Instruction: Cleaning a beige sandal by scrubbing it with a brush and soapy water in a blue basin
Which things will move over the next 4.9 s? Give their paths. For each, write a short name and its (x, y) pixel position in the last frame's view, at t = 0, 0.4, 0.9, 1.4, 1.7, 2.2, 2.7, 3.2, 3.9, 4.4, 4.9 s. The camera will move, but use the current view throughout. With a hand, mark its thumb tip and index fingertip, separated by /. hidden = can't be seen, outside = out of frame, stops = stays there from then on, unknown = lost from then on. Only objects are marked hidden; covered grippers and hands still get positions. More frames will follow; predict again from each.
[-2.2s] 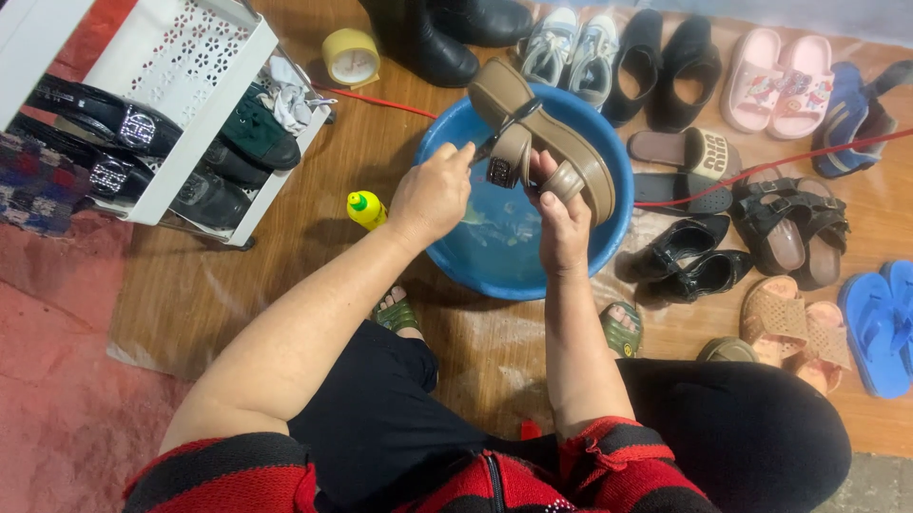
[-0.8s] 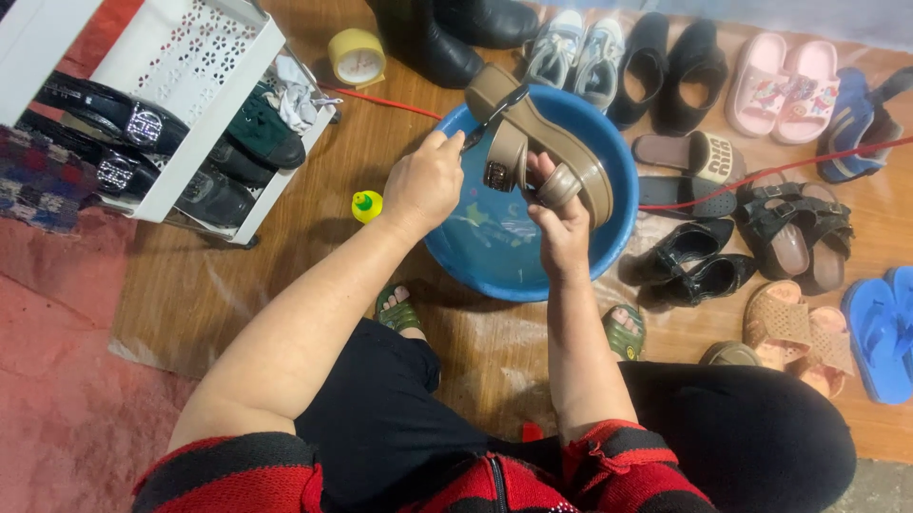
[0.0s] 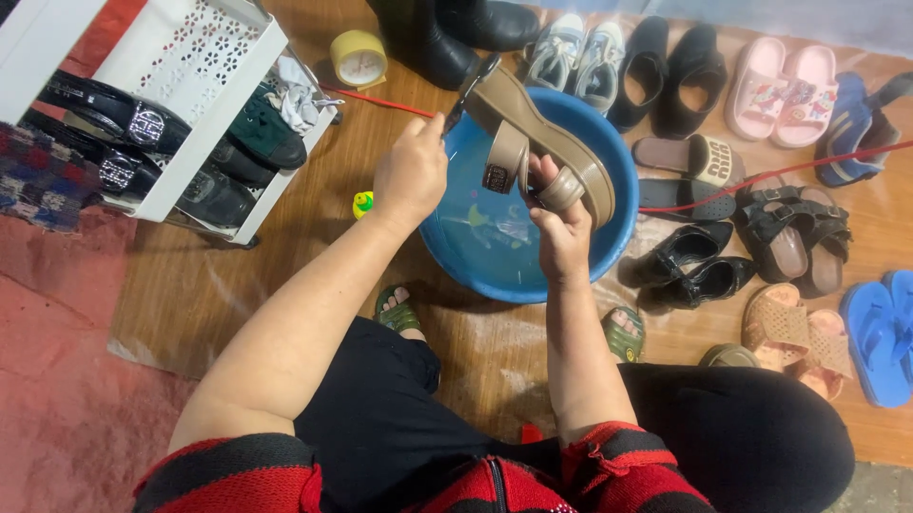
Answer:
beige platform sandal: (544, 144) (553, 136) (551, 137) (545, 143) (533, 149) (534, 147) (545, 143) (548, 158) (540, 170) (551, 165) (551, 138)
black toothbrush: (459, 108) (503, 133) (496, 134) (513, 147) (485, 136) (555, 195) (554, 189) (544, 183) (539, 177) (581, 192) (537, 164)
left hand: (438, 144)/(440, 115) (474, 164)/(481, 140) (471, 167)/(477, 144) (477, 175)/(492, 154) (462, 165)/(470, 144) (511, 212)/(524, 203) (507, 212)/(525, 197) (496, 199)/(518, 186) (499, 209)/(510, 191) (502, 170)/(494, 163) (514, 154)/(535, 184)
right hand: (528, 211)/(547, 158) (539, 208)/(560, 155) (541, 207)/(564, 156) (540, 209)/(555, 160) (533, 208)/(541, 164) (570, 192)/(538, 162) (598, 213)/(545, 154) (535, 213)/(534, 159) (529, 179)/(529, 183) (559, 166)/(552, 168) (537, 177)/(539, 171)

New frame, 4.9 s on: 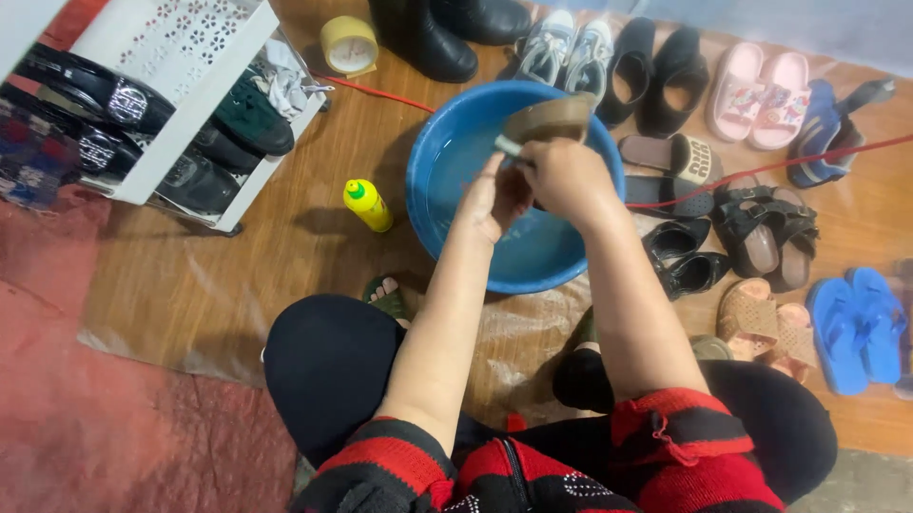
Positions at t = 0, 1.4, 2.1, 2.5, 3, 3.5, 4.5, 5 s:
beige platform sandal: (539, 131) (491, 155) (491, 153) (498, 149) (496, 161) (486, 157) stops
black toothbrush: (525, 157) (573, 190) (546, 141) (522, 159) (537, 158) (519, 167) (567, 146) (543, 158)
left hand: (503, 147)/(523, 176) (455, 158)/(473, 172) (459, 157)/(496, 159) (463, 162)/(499, 170) (451, 170)/(477, 175) (443, 167)/(460, 177) (466, 215)/(452, 194) (450, 195)/(445, 191)
right hand: (525, 169)/(527, 164) (580, 184)/(577, 173) (553, 158)/(554, 147) (528, 176)/(530, 162) (543, 170)/(543, 160) (529, 181)/(534, 170) (568, 159)/(573, 153) (551, 167)/(552, 158)

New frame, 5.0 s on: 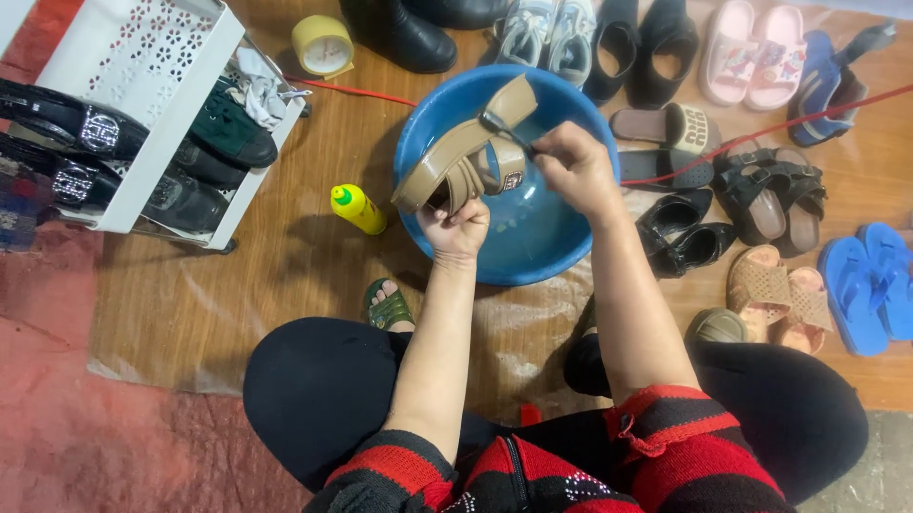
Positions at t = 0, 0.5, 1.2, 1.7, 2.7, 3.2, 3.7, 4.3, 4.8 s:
beige platform sandal: (465, 151) (451, 152) (463, 150) (465, 158) (459, 152) (459, 154) (472, 149) (477, 142) (483, 120)
black toothbrush: (525, 145) (509, 155) (527, 144) (517, 158) (561, 174) (515, 151) (538, 144) (549, 147) (545, 152)
left hand: (434, 192)/(429, 189) (442, 204)/(430, 205) (440, 194)/(432, 193) (431, 178)/(441, 185) (427, 179)/(433, 184) (433, 191)/(434, 187) (436, 178)/(438, 184) (429, 160)/(450, 162) (454, 181)/(448, 162)
right hand: (534, 154)/(535, 145) (522, 163)/(521, 152) (539, 158)/(535, 149) (529, 169)/(527, 163) (566, 185)/(554, 173) (523, 166)/(527, 154) (549, 160)/(549, 152) (528, 148)/(540, 157) (527, 132)/(528, 134)

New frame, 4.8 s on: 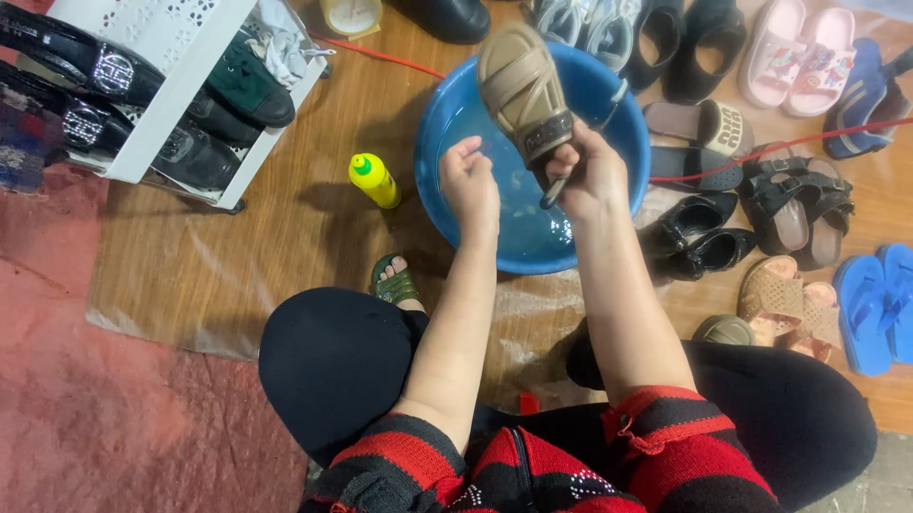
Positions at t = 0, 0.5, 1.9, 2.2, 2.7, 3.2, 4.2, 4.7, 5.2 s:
beige platform sandal: (525, 103) (522, 106) (456, 117) (481, 118) (452, 119) (473, 118) (477, 117) (441, 122) (419, 117)
black toothbrush: (586, 143) (588, 147) (547, 188) (529, 158) (531, 180) (514, 177) (512, 171) (511, 168) (539, 200)
left hand: (484, 163)/(479, 143) (540, 164)/(515, 146) (443, 144)/(435, 108) (466, 142)/(460, 111) (442, 154)/(430, 119) (461, 147)/(450, 118) (466, 146)/(471, 127) (428, 149)/(419, 126) (408, 143)/(383, 117)
right hand: (571, 119)/(570, 121) (570, 118)/(572, 128) (586, 205)/(551, 186) (549, 173)/(529, 138) (560, 202)/(538, 174) (526, 198)/(517, 174) (518, 180)/(514, 165) (548, 197)/(521, 176) (587, 217)/(558, 204)

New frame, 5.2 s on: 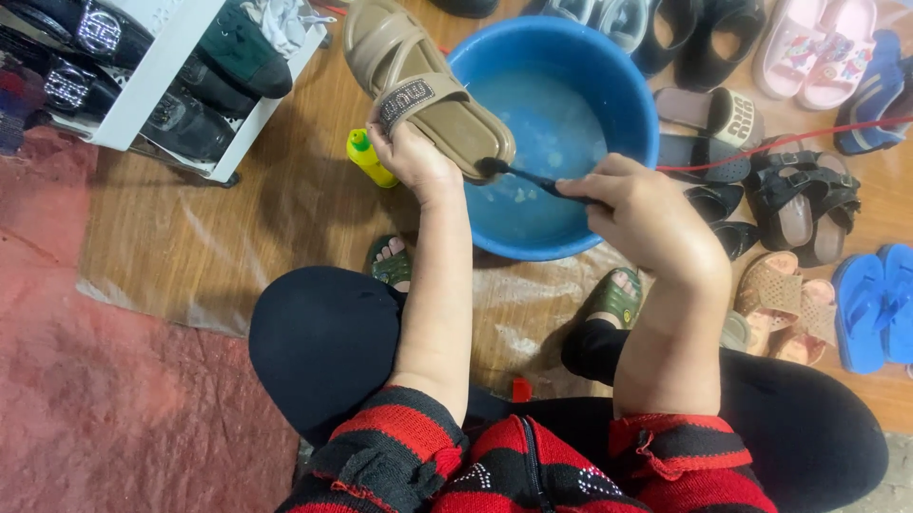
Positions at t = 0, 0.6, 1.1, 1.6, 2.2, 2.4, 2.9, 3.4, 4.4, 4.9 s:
beige platform sandal: (424, 91) (448, 93) (458, 97) (446, 95) (474, 98) (450, 90) (501, 105) (503, 129) (532, 131) (534, 135)
black toothbrush: (545, 184) (546, 169) (549, 153) (538, 189) (539, 172) (573, 183) (568, 136) (559, 150) (575, 151) (583, 152)
left hand: (411, 119)/(385, 89) (434, 115)/(416, 89) (438, 116)/(429, 92) (431, 117)/(412, 90) (456, 129)/(441, 100) (431, 120)/(417, 95) (459, 112)/(477, 98) (472, 131)/(481, 109) (494, 144)/(528, 110) (492, 144)/(526, 114)
right hand: (594, 204)/(565, 189) (587, 187)/(559, 173) (591, 175)/(567, 162) (582, 207)/(556, 192) (581, 193)/(556, 178) (626, 200)/(591, 184) (599, 161)/(583, 140) (588, 173)/(574, 155) (572, 154)/(566, 123) (605, 177)/(590, 150)

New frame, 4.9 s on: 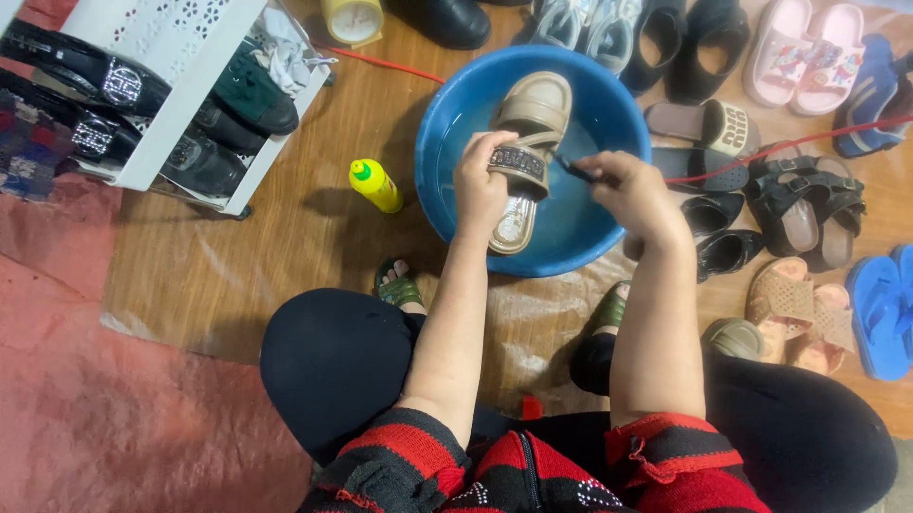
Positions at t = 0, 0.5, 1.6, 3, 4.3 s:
beige platform sandal: (525, 157) (507, 162) (534, 175) (542, 150) (536, 121)
black toothbrush: (575, 170) (593, 172) (592, 144) (545, 136) (582, 175)
left hand: (487, 168)/(516, 138) (472, 171)/(501, 143) (497, 170)/(534, 168) (504, 153)/(530, 133) (454, 117)/(512, 88)
right hand: (599, 192)/(581, 167) (630, 195)/(610, 171) (620, 166)/(604, 139) (537, 187)/(559, 156) (598, 203)/(593, 180)

